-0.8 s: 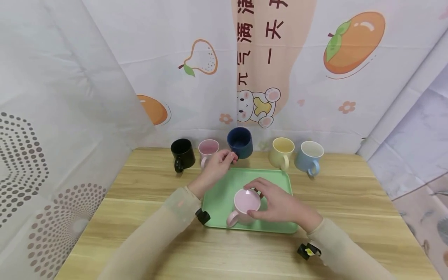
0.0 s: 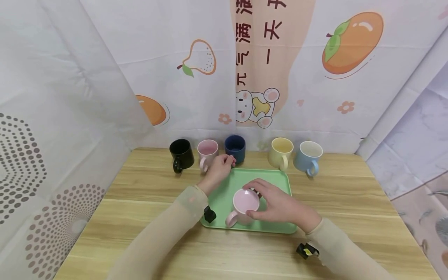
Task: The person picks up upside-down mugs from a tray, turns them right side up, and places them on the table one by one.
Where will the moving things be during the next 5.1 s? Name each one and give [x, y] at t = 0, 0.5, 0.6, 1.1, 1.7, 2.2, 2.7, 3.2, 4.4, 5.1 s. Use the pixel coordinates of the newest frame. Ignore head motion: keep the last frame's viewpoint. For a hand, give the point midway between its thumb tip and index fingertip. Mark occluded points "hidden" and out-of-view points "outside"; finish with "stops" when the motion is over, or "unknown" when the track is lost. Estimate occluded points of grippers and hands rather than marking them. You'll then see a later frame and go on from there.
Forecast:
left hand: [233, 159] [231, 160] [231, 160] [231, 159] [230, 158] [231, 159] [229, 162] [223, 169] [232, 217] [227, 220]

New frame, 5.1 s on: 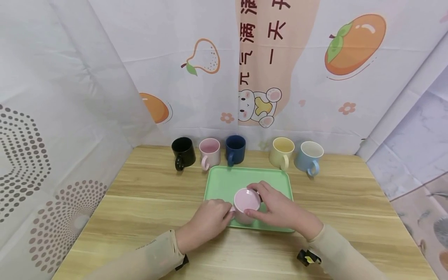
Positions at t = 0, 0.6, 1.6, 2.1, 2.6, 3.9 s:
large pink mug: [246, 205] [243, 202] [240, 177] [237, 166] [235, 164] [244, 156]
left hand: [229, 217] [228, 196] [226, 180] [236, 181] [240, 180] [246, 178]
right hand: [245, 202] [246, 197] [255, 174] [250, 176] [238, 185] [247, 175]

